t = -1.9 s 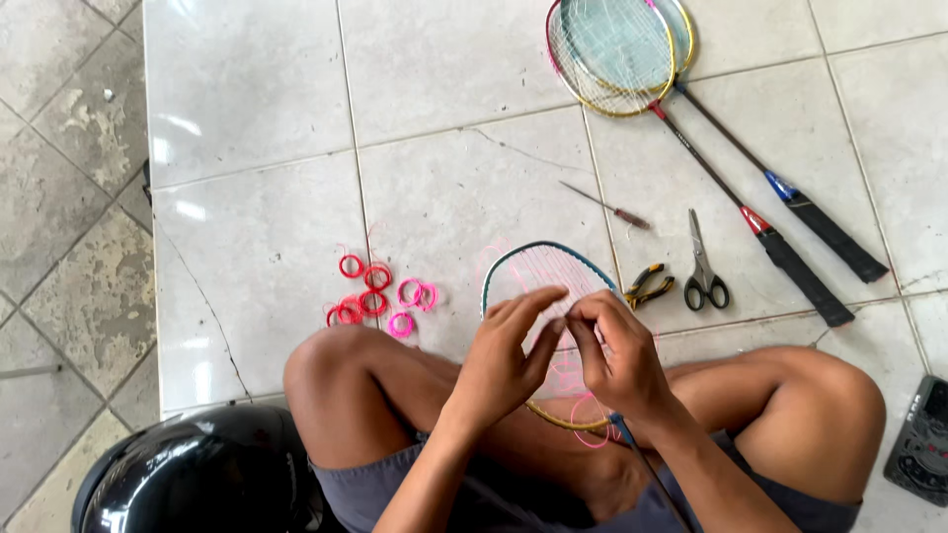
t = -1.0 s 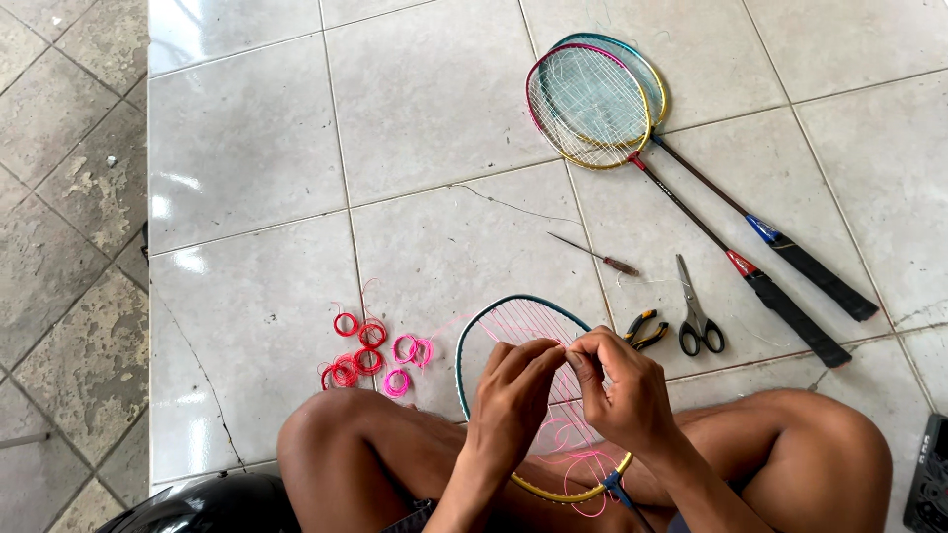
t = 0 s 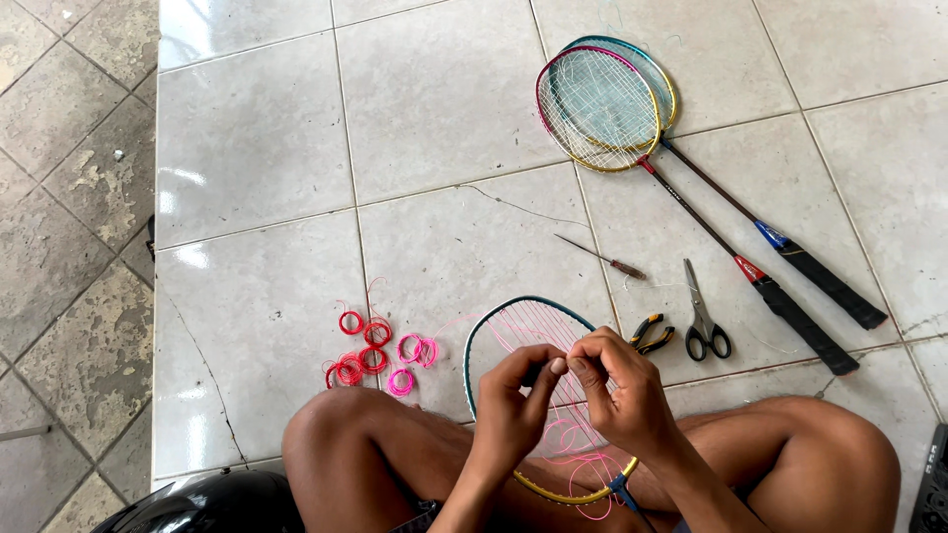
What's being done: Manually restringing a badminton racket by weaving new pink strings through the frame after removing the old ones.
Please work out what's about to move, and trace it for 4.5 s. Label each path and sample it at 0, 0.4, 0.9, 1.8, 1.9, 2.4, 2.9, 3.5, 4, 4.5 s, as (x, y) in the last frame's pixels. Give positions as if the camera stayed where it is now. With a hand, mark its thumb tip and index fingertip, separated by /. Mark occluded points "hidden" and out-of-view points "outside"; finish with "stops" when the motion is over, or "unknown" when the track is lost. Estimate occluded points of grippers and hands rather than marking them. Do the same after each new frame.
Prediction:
teal and gold badminton racket with pink strings: (551, 400) (551, 400) (551, 400) (551, 400) (551, 400) (569, 409) (564, 418) (576, 428) stops
black-handled scissors: (701, 318) (701, 318) (701, 318) (699, 313) (699, 306) (630, 320) (551, 325) (548, 319) (694, 314) (681, 323)
long pink racket string: (567, 422) (568, 424) (567, 426) (569, 403) (566, 401) (566, 396) (541, 398) (559, 422) (587, 413) (588, 416)
left hand: (562, 362)/(564, 369) (554, 362)/(557, 376) (555, 362)/(555, 369) (481, 321)/(487, 317) (492, 309)/(495, 311) (485, 286)/(468, 257) (518, 292)/(524, 295) (535, 305)/(541, 309) (494, 291)/(502, 283) (500, 287)/(509, 285)
right hand: (575, 357)/(575, 368) (572, 363)/(569, 354) (575, 359)/(575, 353) (689, 339)/(719, 348) (693, 328)/(700, 340) (613, 356)/(615, 343) (538, 377)/(570, 361) (534, 370)/(576, 367) (666, 341)/(669, 341) outside/(635, 490)

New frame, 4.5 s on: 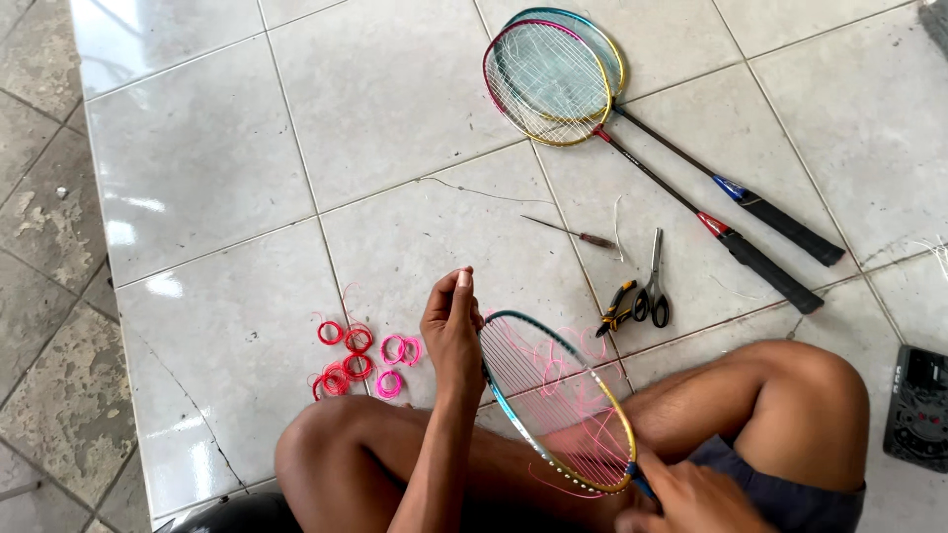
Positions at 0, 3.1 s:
teal and gold badminton racket with pink strings: (555, 403) (693, 305)
long pink racket string: (566, 392) (591, 275)
left hand: (463, 278)/(472, 274) (365, 271)/(355, 255)
right hand: (622, 522)/(625, 453) (709, 424)/(711, 407)

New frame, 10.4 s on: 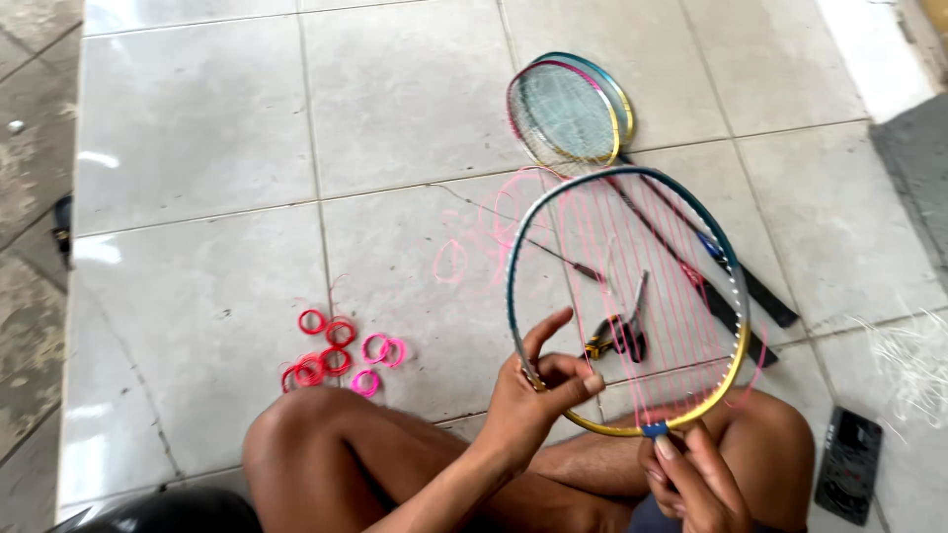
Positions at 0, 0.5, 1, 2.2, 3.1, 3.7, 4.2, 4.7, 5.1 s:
teal and gold badminton racket with pink strings: (628, 301) (625, 295) (608, 295) (654, 265) (534, 322) (561, 289) (620, 246) (567, 259) (600, 244)
long pink racket string: (592, 281) (597, 286) (583, 282) (626, 307) (525, 330) (563, 337) (602, 295) (556, 273) (589, 282)
left hand: (597, 379)/(569, 310) (626, 417)/(593, 336) (617, 405)/(613, 408) (469, 421)/(452, 422) (568, 479)/(567, 465) (457, 505)/(453, 455) (359, 407)/(362, 405) (584, 417)/(581, 417) (509, 414)/(505, 378)
right hand: (658, 447)/(645, 427) (657, 444)/(638, 423) (645, 446)/(631, 412) (674, 403)/(672, 419) (593, 456)/(576, 443) (611, 428)/(603, 432) (650, 383)/(632, 378) (617, 392)/(599, 381) (638, 384)/(618, 372)

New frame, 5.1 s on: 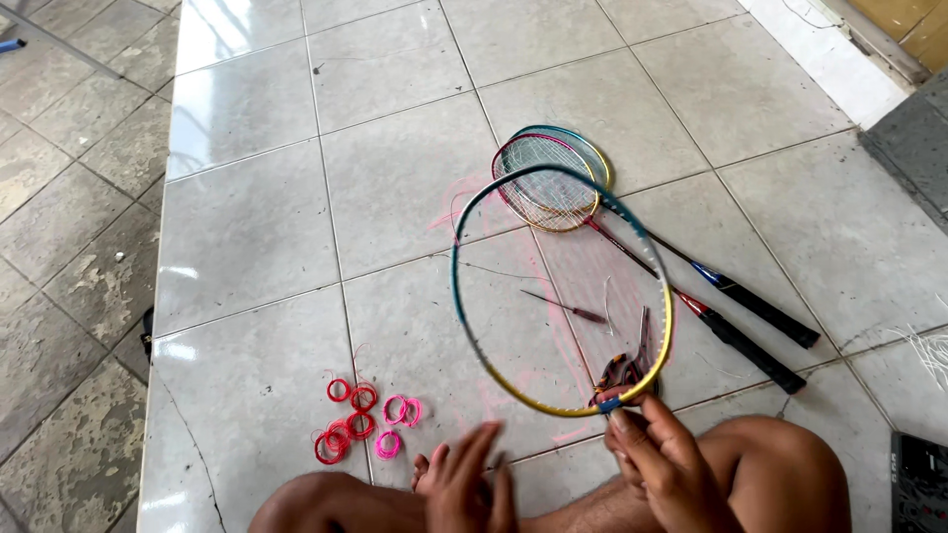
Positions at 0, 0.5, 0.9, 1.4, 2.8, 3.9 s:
teal and gold badminton racket with pink strings: (561, 290) (575, 285) (521, 312) (578, 256) (536, 298) (528, 304)
long pink racket string: (563, 326) (575, 319) (528, 344) (583, 445) (556, 379) (544, 392)
left hand: (502, 459)/(497, 424) (506, 526)/(501, 493) (572, 453)/(569, 439) (496, 486)/(487, 487) (517, 459)/(510, 429) (549, 448)/(560, 438)
right hand: (615, 417)/(598, 408) (626, 412)/(613, 409) (581, 436)/(568, 430) (624, 391)/(603, 390) (572, 433)/(593, 450) (566, 440)/(559, 440)

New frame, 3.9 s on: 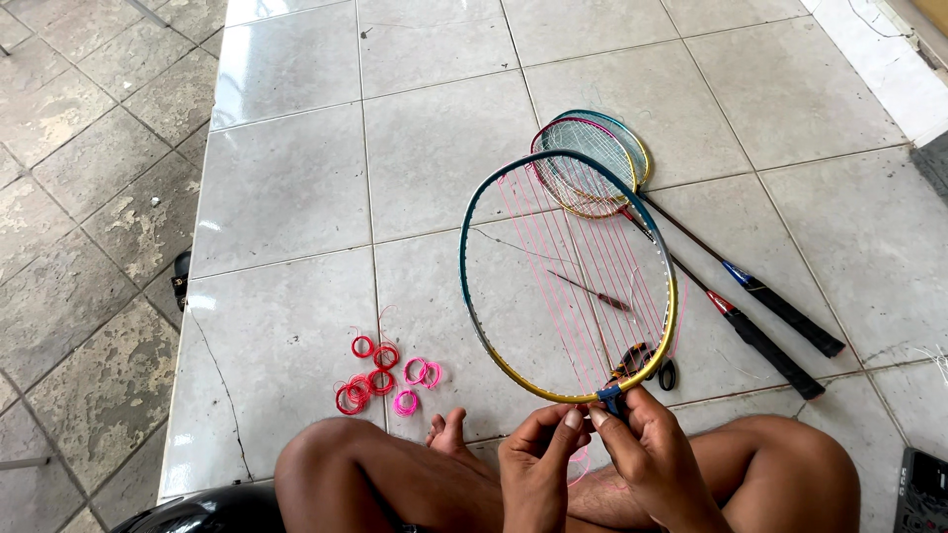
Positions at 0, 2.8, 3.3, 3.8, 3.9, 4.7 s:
teal and gold badminton racket with pink strings: (567, 277) hidden hidden (583, 382) (583, 376) (578, 371)
long pink racket string: (575, 363) (505, 409) (507, 411) (532, 421) (544, 419) (550, 406)
left hand: (575, 415)/(585, 408) (431, 306)/(428, 289) (437, 306)/(448, 299) (512, 383)/(488, 342) (540, 425)/(514, 383) (572, 472)/(541, 424)

